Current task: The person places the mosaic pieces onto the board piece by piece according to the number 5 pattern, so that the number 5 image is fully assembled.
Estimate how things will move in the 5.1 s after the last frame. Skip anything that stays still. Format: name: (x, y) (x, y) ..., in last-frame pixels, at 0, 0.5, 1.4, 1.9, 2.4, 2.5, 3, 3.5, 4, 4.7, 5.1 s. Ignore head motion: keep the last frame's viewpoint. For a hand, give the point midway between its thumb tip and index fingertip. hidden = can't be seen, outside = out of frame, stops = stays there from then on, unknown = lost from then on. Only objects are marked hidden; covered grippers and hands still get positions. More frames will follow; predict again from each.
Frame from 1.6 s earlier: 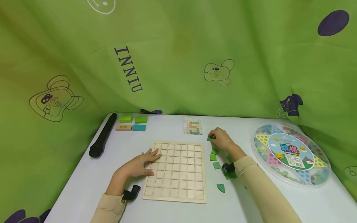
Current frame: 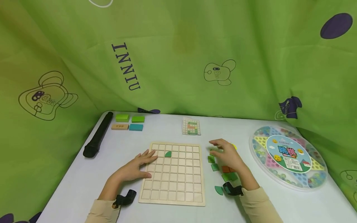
orange square tile: (227, 144) (227, 144) (169, 160) stops
orange square tile: (231, 155) (231, 155) (231, 155) (231, 155) (231, 155) (231, 155) (231, 154) (232, 152) (186, 162) (165, 167) (166, 167)
right hand: (209, 147) (228, 145) (167, 160) (167, 161) (208, 152) (219, 150) (231, 155) (232, 153) (186, 163) (165, 169) (180, 164)

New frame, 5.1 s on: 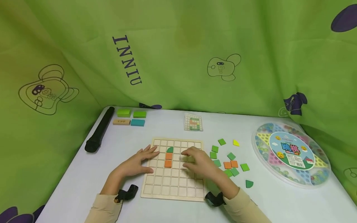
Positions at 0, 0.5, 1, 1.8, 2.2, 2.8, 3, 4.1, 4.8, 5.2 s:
orange square tile: (228, 165) (227, 165) (226, 162) (176, 164) stops
orange square tile: (234, 164) (234, 164) (234, 164) (234, 164) (234, 164) (235, 164) (235, 164) (186, 164) stops
right hand: (182, 160) (226, 162) (227, 164) (176, 166) (178, 164) (235, 163) (236, 165) (186, 165) (186, 164) (213, 148)

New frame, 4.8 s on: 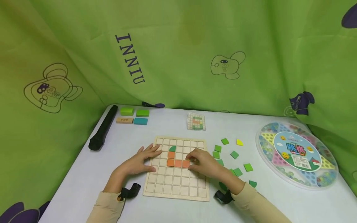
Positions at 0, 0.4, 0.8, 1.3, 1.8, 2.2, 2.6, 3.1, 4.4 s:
light green square tile: (218, 148) (218, 148) (218, 148) (193, 145) (179, 149) stops
light green square tile: (225, 141) (225, 141) (225, 141) (225, 141) (225, 141) (225, 141) (225, 141) (215, 141) (186, 149)
right hand: (188, 163) (216, 147) (220, 149) (193, 146) (179, 150) (198, 141) (223, 140) (215, 142) (195, 144)

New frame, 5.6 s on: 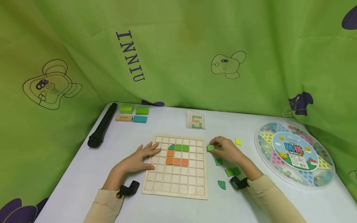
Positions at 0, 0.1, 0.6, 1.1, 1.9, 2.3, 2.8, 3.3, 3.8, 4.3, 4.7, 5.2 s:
light green square tile: (210, 147) (205, 147) (192, 149) stops
yellow quarter-circle tile: (238, 142) (238, 142) (238, 142) (236, 142) (232, 143) (199, 159) (191, 163) stops
dark green square tile: (233, 154) (233, 154) (233, 154) (233, 154) (233, 154) (233, 154) (233, 154) (233, 153) (233, 153) (212, 162) (194, 172) (192, 171)
right hand: (210, 149) (205, 148) (192, 150) (217, 142) (232, 144) (200, 160) (191, 163) (213, 152) (234, 154) (213, 163) (194, 173) (194, 172)

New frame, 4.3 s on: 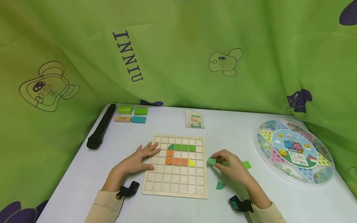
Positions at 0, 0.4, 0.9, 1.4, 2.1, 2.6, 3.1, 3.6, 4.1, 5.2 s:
dark green square tile: (212, 161) (194, 171) stops
dark green square tile: (218, 161) (218, 161) (218, 161) (218, 161) (206, 169) (193, 179) stops
dark green quarter-circle tile: (251, 181) (251, 181) (251, 181) (251, 181) (251, 181) (251, 181) (251, 181) (250, 181) (250, 180) (208, 188)
right hand: (213, 162) (194, 173) (194, 171) (219, 162) (207, 171) (193, 181) (194, 180) (228, 179) (249, 183) (206, 190)

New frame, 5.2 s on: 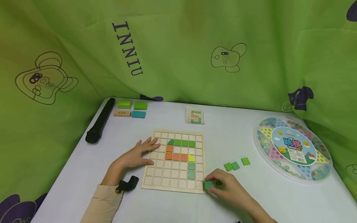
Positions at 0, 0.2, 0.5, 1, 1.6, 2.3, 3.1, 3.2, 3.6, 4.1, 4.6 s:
dark green quarter-circle tile: (208, 185) (199, 185) (192, 184) (191, 184) (190, 184) (190, 184) (190, 184) (190, 184) (190, 184) hidden hidden
light green square tile: (245, 161) (245, 161) (245, 161) (245, 161) (245, 161) (245, 161) (236, 161) (229, 163) (199, 179) (183, 183) (182, 183)
right hand: (206, 187) (197, 187) (190, 186) (189, 187) (201, 179) (246, 161) (237, 162) (231, 165) (199, 181) (182, 186) (184, 184)

